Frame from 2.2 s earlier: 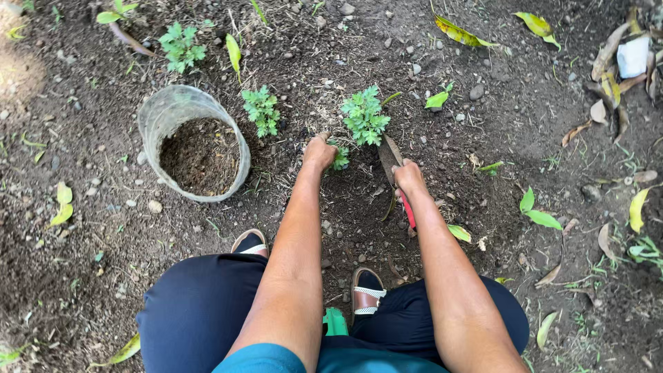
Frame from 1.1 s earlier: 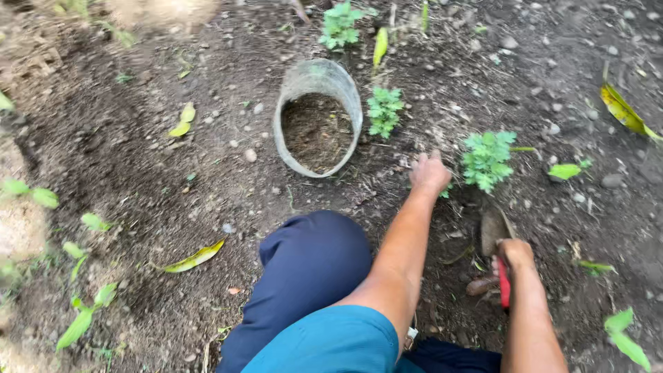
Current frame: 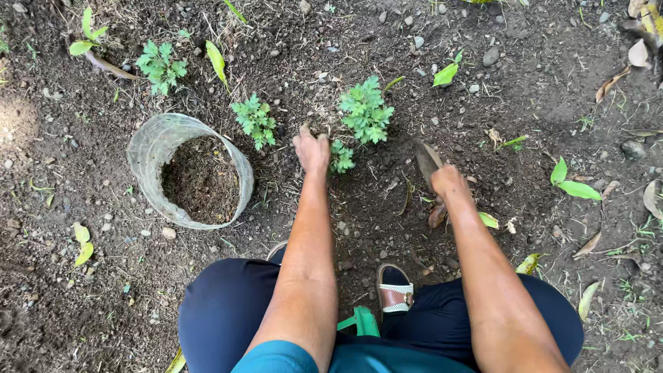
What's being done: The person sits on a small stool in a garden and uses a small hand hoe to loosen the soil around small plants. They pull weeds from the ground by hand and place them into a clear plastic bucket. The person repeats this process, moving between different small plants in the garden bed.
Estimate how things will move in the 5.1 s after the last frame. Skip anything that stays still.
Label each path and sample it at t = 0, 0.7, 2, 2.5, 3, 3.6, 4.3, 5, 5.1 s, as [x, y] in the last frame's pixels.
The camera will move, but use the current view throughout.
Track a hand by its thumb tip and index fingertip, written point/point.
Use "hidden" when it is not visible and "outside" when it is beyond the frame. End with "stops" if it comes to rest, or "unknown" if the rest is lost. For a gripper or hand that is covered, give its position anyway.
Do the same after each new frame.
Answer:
red-handled hand trowel: [435, 174] [412, 156] [421, 205] [426, 192] [388, 209] [424, 140] [366, 96] [371, 82] [364, 84]
left hand: [325, 139]/[308, 124] [332, 154]/[318, 130] [332, 180]/[326, 178] [327, 166]/[325, 162] [314, 178]/[305, 165] [329, 172]/[321, 153] [329, 168]/[307, 145] [338, 169]/[312, 141] [339, 169]/[314, 142]
right hand: [440, 175]/[440, 179] [417, 155]/[415, 158] [408, 208]/[394, 201] [417, 191]/[402, 178] [371, 202]/[368, 200] [400, 140]/[380, 133] [345, 114]/[352, 113] [337, 108]/[353, 101] [337, 95]/[345, 94]

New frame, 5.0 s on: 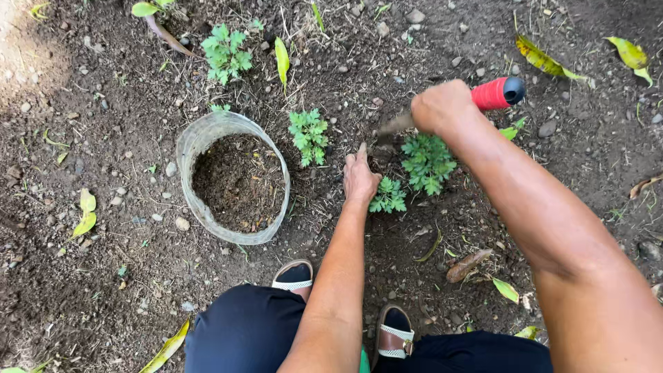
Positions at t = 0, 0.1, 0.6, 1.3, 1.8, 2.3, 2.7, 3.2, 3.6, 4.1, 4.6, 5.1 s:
red-handled hand trowel: [448, 108] [437, 107] [459, 112] [449, 114] [441, 131] [448, 125] [481, 143] [479, 173] [483, 184] [459, 211] [447, 218] [423, 221]
left hand: [379, 181]/[360, 146] [379, 180]/[361, 146] [383, 177]/[365, 144] [379, 178]/[367, 147] [375, 176]/[366, 148] [377, 177]/[368, 152] [375, 168]/[364, 140] [358, 172]/[357, 146] [351, 165]/[345, 144] [368, 177]/[380, 168] [374, 179]/[391, 167] [374, 185]/[395, 168]
right hand: [405, 123]/[420, 120] [407, 110]/[413, 111] [433, 123]/[441, 122] [424, 121]/[425, 121] [419, 129]/[423, 133] [433, 117]/[435, 116] [470, 146]/[459, 131] [477, 177]/[479, 182] [485, 185]/[482, 180] [462, 208]/[461, 204] [446, 213]/[448, 205] [421, 209]/[418, 207]

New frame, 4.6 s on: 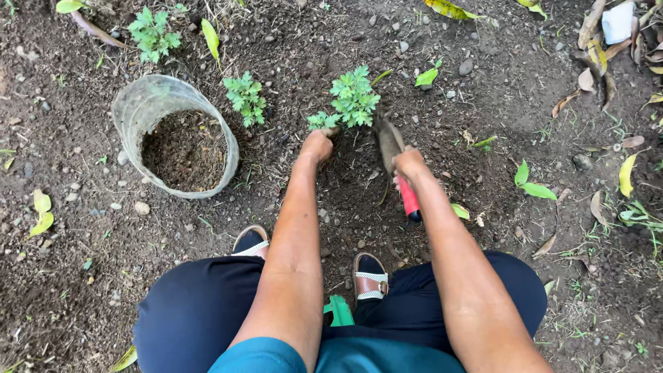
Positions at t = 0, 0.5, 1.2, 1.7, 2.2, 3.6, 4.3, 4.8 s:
red-handled hand trowel: [399, 168] [376, 173] [371, 208] [386, 184] [402, 174] [427, 128] [414, 111] [406, 95]
left hand: [323, 145]/[337, 131] [323, 149]/[340, 130] [317, 152]/[318, 150] [313, 154]/[312, 141] [311, 159]/[313, 151] [333, 163]/[348, 146] [342, 160]/[348, 148] [342, 161]/[347, 150]
right hand: [396, 163]/[398, 156] [371, 161]/[370, 163] [373, 205]/[365, 196] [384, 186]/[372, 174] [391, 171]/[377, 165] [436, 134]/[436, 140] [418, 112]/[420, 116] [415, 99]/[416, 101]

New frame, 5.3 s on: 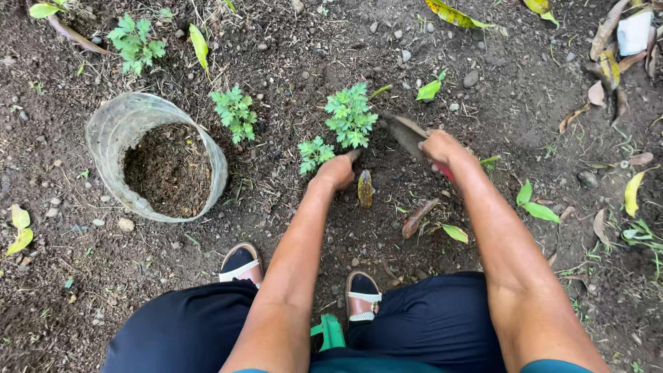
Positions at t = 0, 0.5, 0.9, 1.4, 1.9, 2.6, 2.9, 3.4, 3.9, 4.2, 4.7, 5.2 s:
red-handled hand trowel: [423, 146] [409, 177] [391, 207] [379, 210] [361, 202] [363, 212] [389, 208] [393, 207] [359, 220] [377, 193] [398, 191] [364, 176]
dry yellow-brown leaf: [365, 188] [365, 188] [364, 187] [363, 184] [359, 160] [327, 201] hidden hidden hidden hidden hidden hidden
left hand: [344, 171]/[359, 154] [346, 169]/[353, 160] [364, 193]/[367, 181] [357, 194]/[355, 164] [351, 162]/[347, 142] [322, 191]/[321, 189] [309, 182]/[304, 178] [301, 180]/[298, 171] [295, 181]/[291, 167] [293, 178]/[289, 162] [297, 178]/[295, 166] [292, 146]/[289, 133]
right hand: [421, 145]/[423, 148] [409, 171]/[409, 171] [391, 197]/[392, 192] [374, 197]/[375, 201] [362, 196]/[371, 184] [358, 201]/[356, 202] [380, 206]/[382, 189] [382, 205]/[373, 198] [355, 219]/[341, 206] [371, 195]/[359, 186] [396, 196]/[380, 180] [356, 176]/[348, 167]

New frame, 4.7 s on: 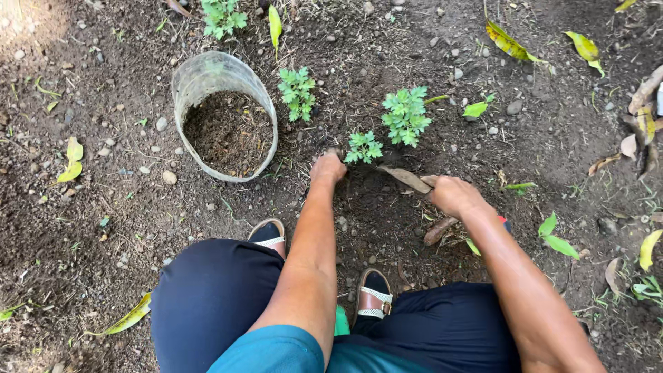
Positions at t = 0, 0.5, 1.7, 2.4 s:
red-handled hand trowel: [437, 191] [411, 168] [258, 130] [239, 148]
clear plastic bucket with soil: [225, 116] [225, 116] [225, 116] [229, 139]
left hand: [339, 167]/[338, 156] [348, 131]/[346, 120] [164, 113]/[167, 112] [174, 145]/[179, 130]
right hand: [436, 194]/[421, 178] [405, 166]/[397, 158] [250, 137]/[255, 109] [229, 152]/[235, 115]

